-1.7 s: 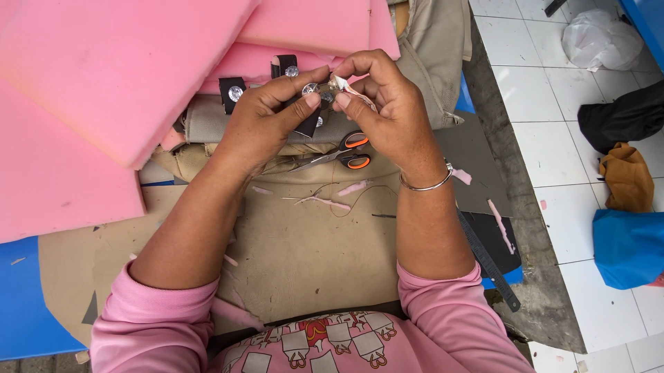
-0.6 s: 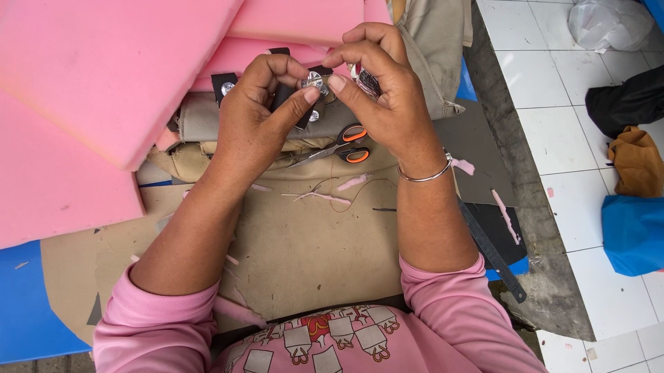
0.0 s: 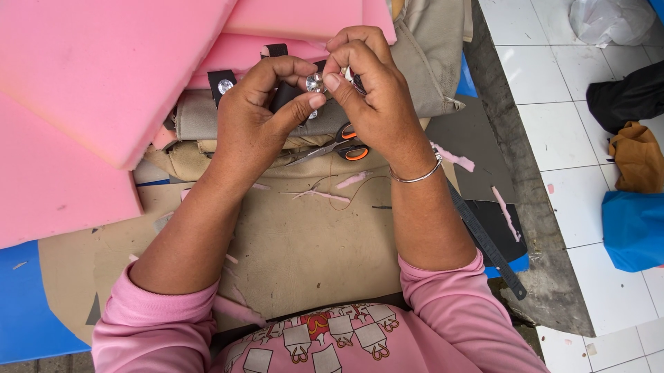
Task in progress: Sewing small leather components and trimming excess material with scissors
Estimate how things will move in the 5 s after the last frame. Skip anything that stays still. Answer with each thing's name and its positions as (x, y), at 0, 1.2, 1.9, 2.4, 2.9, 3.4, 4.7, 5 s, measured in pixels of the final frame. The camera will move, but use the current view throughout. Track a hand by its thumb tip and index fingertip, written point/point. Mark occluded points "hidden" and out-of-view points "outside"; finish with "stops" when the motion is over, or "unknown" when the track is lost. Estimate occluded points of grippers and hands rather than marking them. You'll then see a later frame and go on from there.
rhinestone button: (314, 83) (290, 68) (277, 64) (272, 61) (286, 75) (280, 63) (280, 111) (282, 110)
black and orange scissors: (332, 147) (332, 147) (332, 147) (327, 161) (279, 116) (235, 90) (316, 149) (321, 140)
small white glue tube: (350, 76) (333, 102) (328, 152) (325, 188) stops
black leather loop with pink foam: (287, 96) (274, 86) (274, 93) (271, 96) (282, 104) (257, 86) (307, 169) (307, 169)
left hand: (321, 97)/(311, 71) (298, 77)/(286, 61) (291, 69)/(272, 56) (282, 66)/(273, 56) (293, 84)/(278, 65) (291, 72)/(265, 53) (286, 121)/(274, 99) (279, 119)/(269, 97)
right hand: (330, 72)/(327, 74) (328, 113)/(321, 104) (289, 160)/(281, 153) (350, 158)/(345, 154) (309, 106)/(308, 68) (288, 129)/(290, 82) (329, 177)/(327, 135) (332, 171)/(329, 135)

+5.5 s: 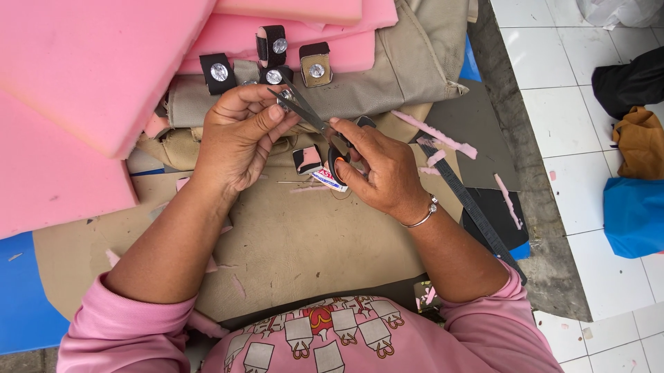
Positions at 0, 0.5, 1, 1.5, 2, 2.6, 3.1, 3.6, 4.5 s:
right hand: (336, 159)/(332, 121) (335, 158)/(329, 126) (334, 171)/(326, 139) stops

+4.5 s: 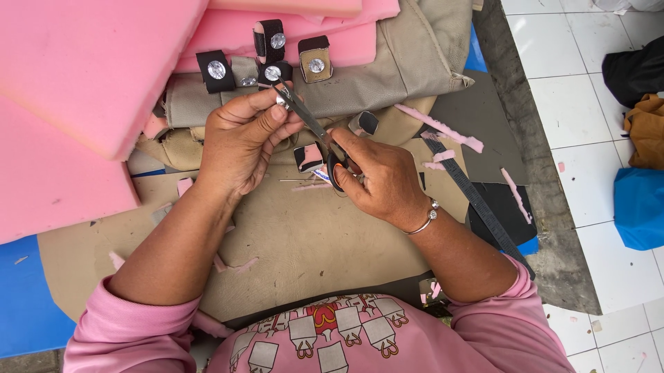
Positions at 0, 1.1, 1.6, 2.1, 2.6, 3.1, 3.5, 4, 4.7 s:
black and orange scissors: (322, 135) (320, 133) (320, 135) (323, 133) (339, 118) (325, 131) stops
left hand: (283, 109)/(283, 87) (279, 100)/(287, 88) (282, 104)/(288, 89) (281, 102)/(288, 89) (281, 98)/(283, 85) (282, 104)/(277, 81) (283, 104)/(277, 83) (276, 96)/(278, 81) (265, 91)/(278, 88)
right hand: (336, 164)/(330, 133) (333, 162)/(326, 131) (333, 164)/(326, 134) (333, 163)/(321, 137) (341, 148)/(340, 121) (339, 159)/(333, 128) (339, 156)/(333, 122) (336, 160)/(327, 136) (336, 159)/(333, 132)

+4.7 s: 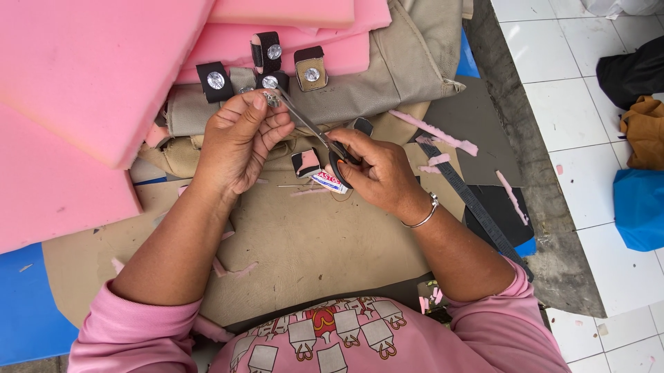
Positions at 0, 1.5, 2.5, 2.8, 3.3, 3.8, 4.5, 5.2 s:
left hand: (262, 100)/(274, 96) (272, 102)/(275, 95) (277, 108)/(263, 92) (277, 109)/(263, 92) (279, 109)/(264, 87) (276, 108)/(260, 92) (266, 98)/(268, 81) (264, 100)/(273, 87)
right hand: (332, 163)/(328, 137) (327, 163)/(320, 135) (325, 165)/(319, 135) (323, 165)/(314, 133) (329, 162)/(323, 130) (336, 157)/(325, 126) stops

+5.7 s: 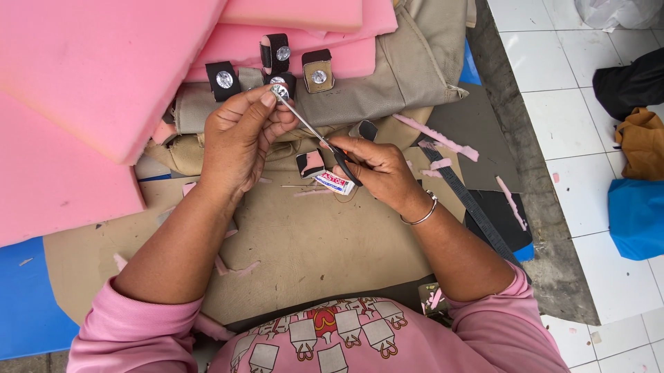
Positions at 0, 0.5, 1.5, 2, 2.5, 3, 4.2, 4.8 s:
rhinestone button: (279, 92) (278, 91) (289, 103) (286, 95) (280, 94) (281, 95) (281, 101) (278, 95)
right hand: (332, 165)/(323, 136) (333, 170)/(324, 138) (348, 155)/(322, 143) (333, 165)/(317, 139) (322, 168)/(315, 137) (337, 161)/(330, 129) stops

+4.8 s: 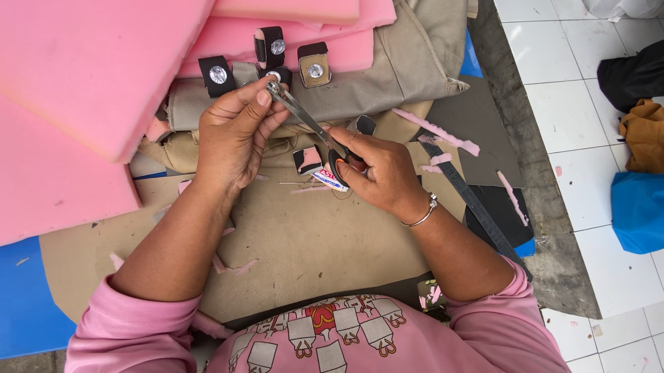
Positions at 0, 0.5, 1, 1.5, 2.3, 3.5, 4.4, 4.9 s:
black and orange scissors: (323, 135) (322, 135) (321, 135) (320, 133) (320, 135) (321, 134) (320, 133) (311, 146)
right hand: (337, 162)/(325, 128) (331, 161)/(323, 132) (332, 158)/(324, 132) (333, 160)/(323, 126) (332, 157)/(323, 131) (338, 161)/(328, 133) (338, 157)/(327, 133) (325, 167)/(315, 143)

